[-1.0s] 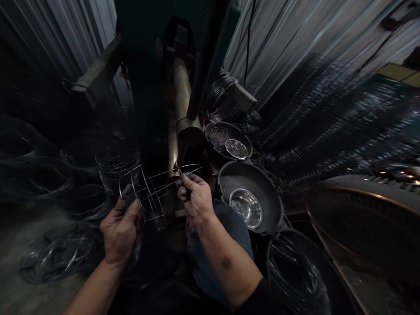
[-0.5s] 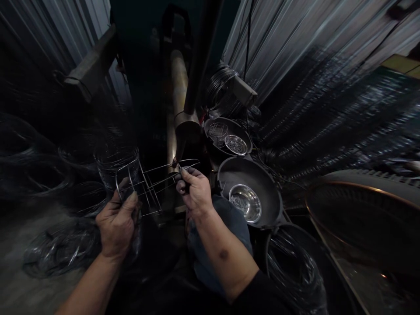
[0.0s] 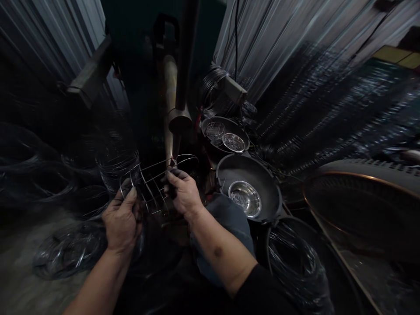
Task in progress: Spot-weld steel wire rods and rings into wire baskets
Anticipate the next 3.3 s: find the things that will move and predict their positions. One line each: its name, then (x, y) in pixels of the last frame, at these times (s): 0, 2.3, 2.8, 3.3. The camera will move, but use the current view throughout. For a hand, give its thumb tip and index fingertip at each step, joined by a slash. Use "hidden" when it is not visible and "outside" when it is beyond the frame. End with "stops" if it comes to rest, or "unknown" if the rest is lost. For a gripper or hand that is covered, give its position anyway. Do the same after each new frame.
round wire ring frame with cross rods: hidden hidden (26, 285) (139, 248)
right hand: (167, 172)/(169, 174) (186, 243)/(183, 243) (177, 238)/(172, 235) (195, 226)/(181, 220)

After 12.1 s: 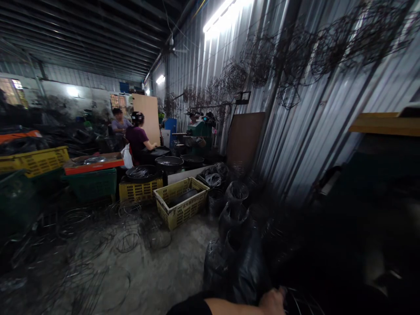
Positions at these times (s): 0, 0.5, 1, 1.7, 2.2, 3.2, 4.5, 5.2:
wire basket with long loop handle: hidden outside (375, 301) (389, 274) (390, 270) (391, 266) (390, 269) (388, 269)

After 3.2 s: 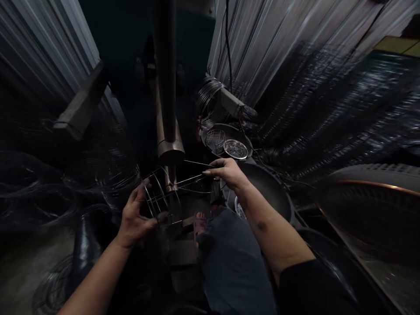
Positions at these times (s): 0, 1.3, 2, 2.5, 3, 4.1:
right hand: (203, 173)/(207, 170) (201, 171)/(206, 168) (210, 167)/(211, 163) (202, 179)/(203, 177) (196, 179)/(201, 177) (194, 173)/(200, 172)

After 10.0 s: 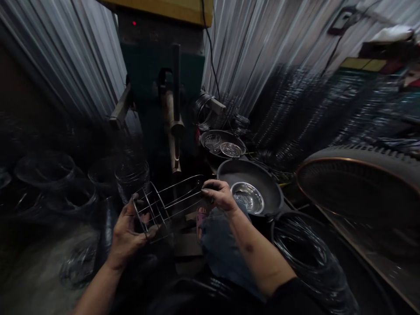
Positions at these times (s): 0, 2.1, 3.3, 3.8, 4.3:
wire basket with long loop handle: (159, 207) (175, 166) (174, 165) (175, 167) (174, 187)
right hand: (202, 191)/(204, 189) (201, 152)/(205, 152) (200, 150)/(204, 151) (200, 151)/(205, 151) (211, 160)/(210, 159)

